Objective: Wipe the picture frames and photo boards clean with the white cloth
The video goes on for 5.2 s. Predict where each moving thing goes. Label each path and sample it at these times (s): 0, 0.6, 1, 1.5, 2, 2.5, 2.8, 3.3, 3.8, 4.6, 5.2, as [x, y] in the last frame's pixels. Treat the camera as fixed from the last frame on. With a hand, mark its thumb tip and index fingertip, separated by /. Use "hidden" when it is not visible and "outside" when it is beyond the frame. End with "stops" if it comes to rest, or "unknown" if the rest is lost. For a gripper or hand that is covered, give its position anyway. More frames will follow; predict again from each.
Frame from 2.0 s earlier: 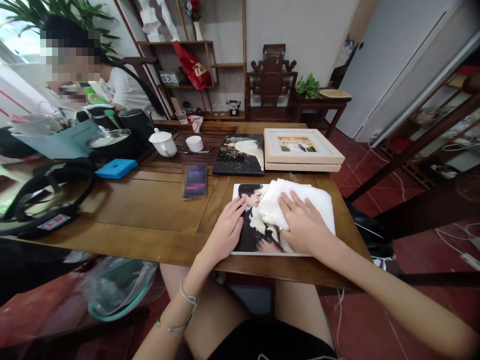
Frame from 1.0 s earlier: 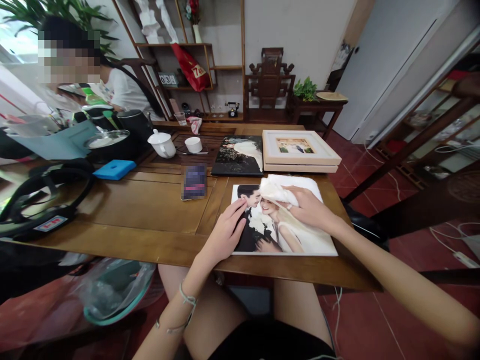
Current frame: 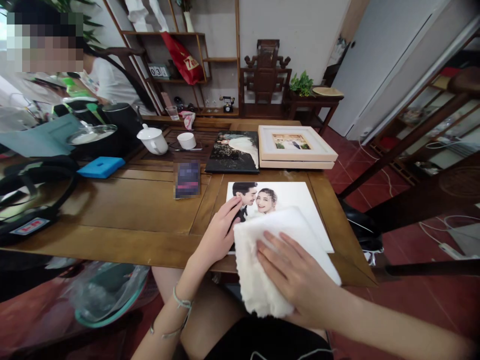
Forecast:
white cloth: [281, 258] [289, 216] [289, 205] [291, 261] [299, 187] [280, 239] [295, 184] [281, 231] [276, 237] [272, 249] [266, 185]
right hand: [282, 293]/[258, 250] [284, 245]/[268, 213] [292, 229]/[271, 201] [295, 291]/[265, 245] [297, 202]/[285, 180] [302, 268]/[263, 233] [291, 202]/[280, 180] [285, 259]/[263, 224] [259, 267]/[251, 222] [261, 275]/[250, 233] [259, 199]/[253, 184]

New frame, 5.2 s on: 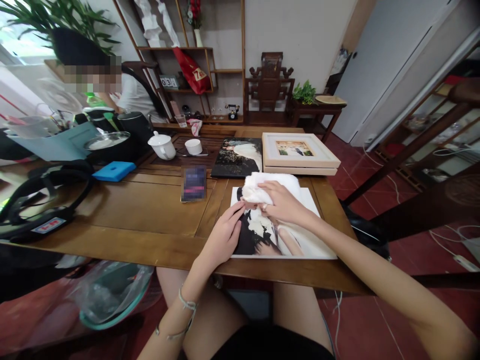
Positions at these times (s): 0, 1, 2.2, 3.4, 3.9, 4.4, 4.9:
white cloth: [270, 190] [274, 240] [290, 193] [288, 252] [315, 208] [280, 216] [285, 254]
right hand: [263, 204]/[257, 189] [287, 269]/[256, 240] [280, 207]/[271, 186] [292, 285]/[262, 240] [302, 227]/[293, 199] [282, 241]/[266, 210] [272, 285]/[261, 235]

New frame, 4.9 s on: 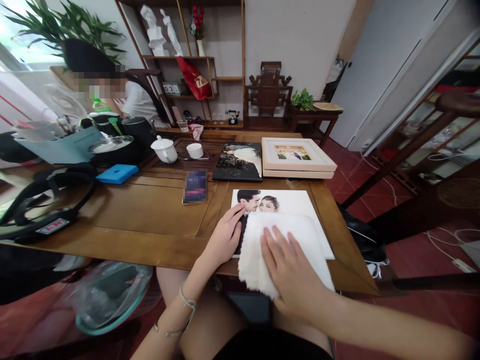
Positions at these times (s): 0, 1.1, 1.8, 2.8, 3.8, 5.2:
white cloth: [283, 254] [276, 234] [287, 208] [290, 244] [290, 248] [296, 203]
right hand: [271, 284]/[261, 236] [263, 263]/[258, 226] [274, 221]/[268, 207] [285, 270]/[267, 236] [282, 267]/[268, 245] [285, 221]/[278, 198]

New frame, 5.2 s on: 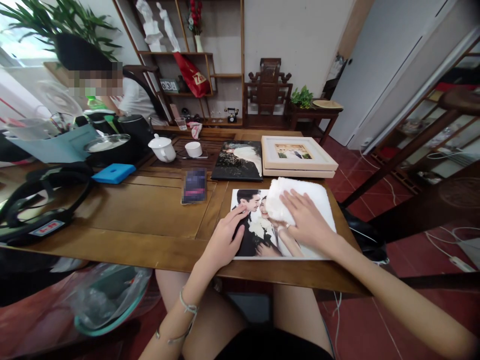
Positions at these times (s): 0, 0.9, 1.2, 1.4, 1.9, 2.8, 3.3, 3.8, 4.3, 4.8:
white cloth: [298, 203] [278, 244] [277, 247] [291, 206] [258, 195] [280, 218] [283, 249] [301, 196] [289, 246] [309, 215]
right hand: [286, 222]/[280, 198] [261, 266]/[254, 232] [272, 279]/[257, 241] [278, 223]/[272, 205] [250, 210]/[244, 198] [279, 240]/[265, 218] [276, 279]/[259, 239] [293, 212]/[283, 196] [295, 273]/[270, 245] [304, 234]/[292, 221]

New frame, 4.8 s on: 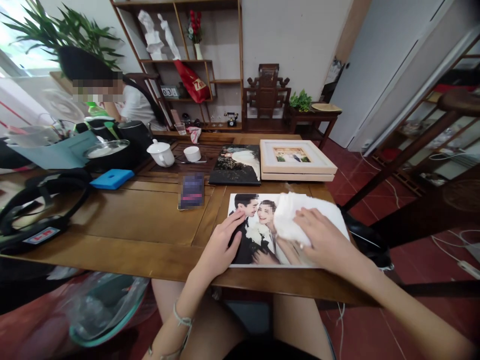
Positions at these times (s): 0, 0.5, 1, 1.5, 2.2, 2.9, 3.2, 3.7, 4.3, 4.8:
white cloth: [307, 220] [281, 205] [265, 275] [267, 200] [308, 201] [277, 203] [283, 258] [290, 199] [278, 219] [281, 237]
right hand: [303, 240]/[290, 226] [271, 224]/[264, 211] [248, 314]/[240, 272] [251, 205]/[250, 202] [298, 206]/[292, 195] [270, 222]/[258, 209] [279, 289]/[255, 262] [283, 213]/[270, 198] [273, 245]/[257, 224] [269, 265]/[256, 241]

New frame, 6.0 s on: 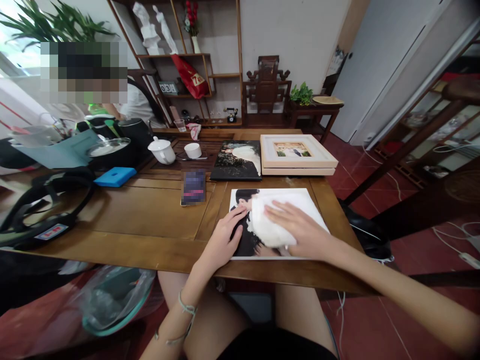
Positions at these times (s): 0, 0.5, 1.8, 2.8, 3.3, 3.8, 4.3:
white cloth: [281, 220] [292, 241] [292, 199] [283, 250] [295, 237] [284, 220] [281, 230]
right hand: [289, 244]/[265, 214] [284, 269]/[264, 227] [283, 220]/[270, 194] [300, 275]/[263, 246] [295, 268]/[272, 228] [271, 245]/[263, 213] [275, 255]/[263, 225]

